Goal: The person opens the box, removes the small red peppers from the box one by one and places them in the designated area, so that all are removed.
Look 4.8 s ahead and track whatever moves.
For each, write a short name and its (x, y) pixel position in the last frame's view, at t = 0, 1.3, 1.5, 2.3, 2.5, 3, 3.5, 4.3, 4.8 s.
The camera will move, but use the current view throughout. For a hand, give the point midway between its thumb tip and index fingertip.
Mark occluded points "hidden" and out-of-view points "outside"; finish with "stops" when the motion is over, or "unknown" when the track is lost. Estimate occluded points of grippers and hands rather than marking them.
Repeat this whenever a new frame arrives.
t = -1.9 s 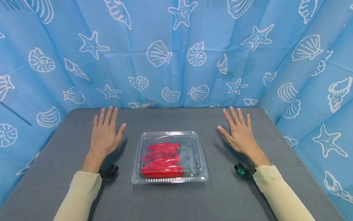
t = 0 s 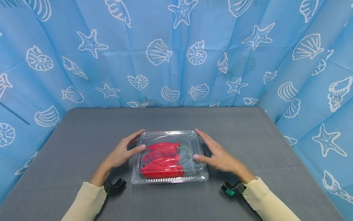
clear plastic clamshell box: (170, 156) (170, 150) (170, 150) (170, 150) (170, 148) (169, 147) (169, 144) (171, 139) (171, 139)
left hand: (147, 138) (143, 132) (142, 133) (143, 132) (144, 132) (147, 136) (147, 135) (155, 139) (158, 145)

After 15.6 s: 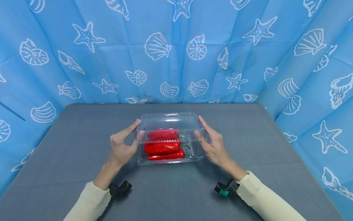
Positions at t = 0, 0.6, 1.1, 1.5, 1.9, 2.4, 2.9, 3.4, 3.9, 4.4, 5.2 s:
left hand: (145, 127) (145, 118) (143, 109) (142, 108) (143, 106) (145, 108) (146, 110) (147, 112) (146, 114) (144, 123) (145, 133)
right hand: (201, 124) (202, 116) (203, 108) (199, 109) (197, 107) (196, 107) (192, 109) (192, 109) (195, 109) (194, 116) (183, 136)

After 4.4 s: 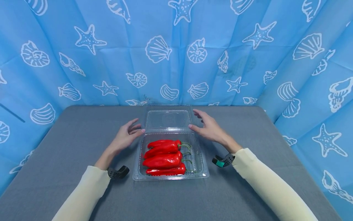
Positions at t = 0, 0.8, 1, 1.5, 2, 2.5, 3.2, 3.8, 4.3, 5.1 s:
small red pepper: (163, 150) (163, 150) (163, 150) (163, 150) (163, 150) (163, 150) (176, 134) (205, 115) (208, 115) (201, 117)
left hand: (144, 125) (146, 136) (146, 137) stops
right hand: (195, 118) (183, 138) (181, 139) (175, 144) (173, 146) (173, 148) (188, 133) (216, 115) (220, 115) (209, 119)

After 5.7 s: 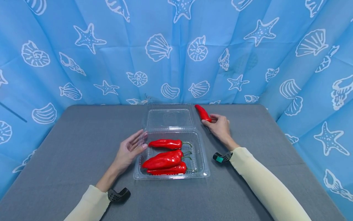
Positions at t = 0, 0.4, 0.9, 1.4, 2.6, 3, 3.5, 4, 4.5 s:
plump red pepper: (164, 160) (164, 160) (164, 160) (164, 160) (164, 160) (164, 160) (164, 161) (170, 147) (185, 129)
right hand: (210, 118) (210, 117) (212, 118) (211, 115) (176, 153) (173, 158) (174, 158) (180, 146) (196, 130)

